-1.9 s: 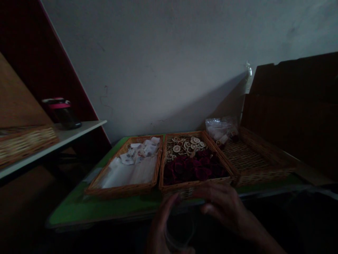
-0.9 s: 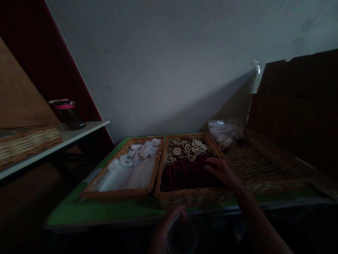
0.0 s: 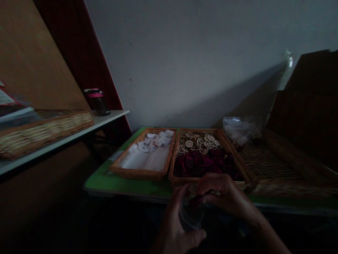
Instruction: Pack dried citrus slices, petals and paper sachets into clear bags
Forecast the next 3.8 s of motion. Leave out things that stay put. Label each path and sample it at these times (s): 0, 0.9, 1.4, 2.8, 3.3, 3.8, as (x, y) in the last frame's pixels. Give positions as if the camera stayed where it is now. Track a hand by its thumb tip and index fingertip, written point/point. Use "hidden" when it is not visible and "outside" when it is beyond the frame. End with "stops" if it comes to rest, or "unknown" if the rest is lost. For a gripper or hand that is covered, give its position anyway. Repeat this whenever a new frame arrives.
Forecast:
clear zip bag: (194, 217) (203, 246) (203, 248) hidden hidden hidden
dried purple petal: (196, 202) (192, 219) hidden hidden hidden hidden
left hand: (202, 233)/(188, 186) outside/(186, 200) outside/(184, 193) unknown
right hand: (199, 203)/(198, 199) (203, 224)/(196, 222) (197, 224)/(188, 223) (205, 134)/(205, 132) (192, 139)/(191, 140) (186, 142)/(186, 142)

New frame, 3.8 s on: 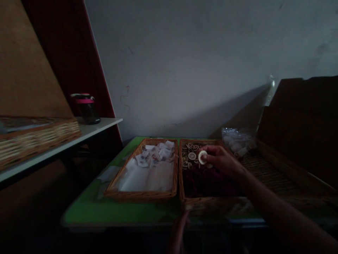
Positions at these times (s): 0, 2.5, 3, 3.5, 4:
white paper sachet: hidden (167, 160) (208, 252) outside outside
right hand: (201, 157)/(198, 156) (168, 154)/(174, 157) (201, 230)/(200, 232) (203, 234)/(199, 241) (208, 237)/(200, 243)

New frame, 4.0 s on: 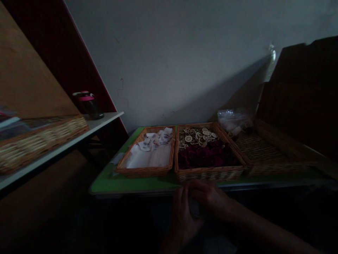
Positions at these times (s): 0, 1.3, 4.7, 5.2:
clear zip bag: (196, 211) (202, 209) hidden (255, 122)
white paper sachet: (194, 208) (202, 208) hidden hidden
left hand: (195, 213)/(187, 186) (198, 192)/(198, 193) unknown
right hand: (195, 195)/(189, 199) (212, 190)/(209, 182) unknown

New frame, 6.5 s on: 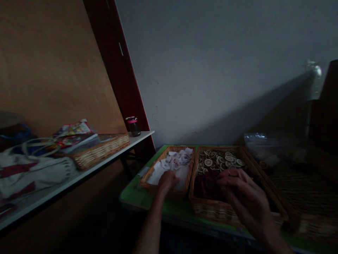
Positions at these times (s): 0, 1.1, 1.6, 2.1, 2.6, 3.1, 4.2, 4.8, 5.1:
clear zip bag: hidden (171, 164) (182, 172) (199, 193) (205, 227) (204, 242) (201, 232) (204, 230) (205, 246)
left hand: (179, 179)/(174, 183) (175, 170)/(173, 174) (188, 184)/(190, 188) (203, 212)/(204, 201) (197, 218)/(191, 206) (193, 214)/(190, 210) (186, 226)/(199, 219) (196, 241)/(199, 252) (196, 241)/(195, 250)
right hand: (225, 187)/(220, 187) (225, 185)/(221, 188) (204, 203)/(197, 186) (204, 202)/(196, 202) (199, 215)/(208, 228) (198, 228)/(204, 236) (200, 229)/(200, 231) (206, 221)/(203, 215) (209, 249)/(201, 246)

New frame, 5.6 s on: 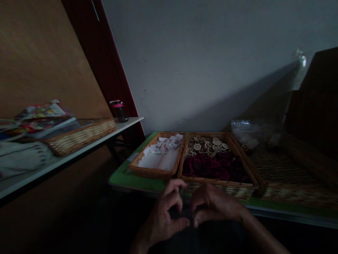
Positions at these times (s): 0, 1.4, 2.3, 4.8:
clear zip bag: (189, 215) (197, 218) (190, 215) hidden
left hand: (189, 222)/(178, 214) (195, 226)/(197, 202) (193, 236)/(188, 196) unknown
right hand: (192, 231)/(193, 224) (197, 166)/(193, 159) (201, 169)/(200, 171) (209, 143)/(209, 144)

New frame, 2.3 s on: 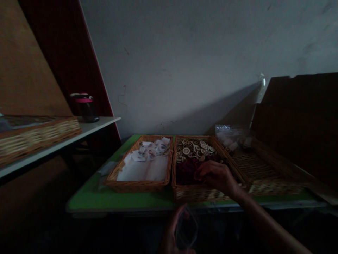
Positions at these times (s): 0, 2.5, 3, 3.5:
dried citrus slice: hidden (199, 149) (201, 139) (187, 193)
right hand: (201, 176)/(201, 179) (198, 148)/(198, 148) (199, 137)/(201, 140) (184, 189)/(181, 189)

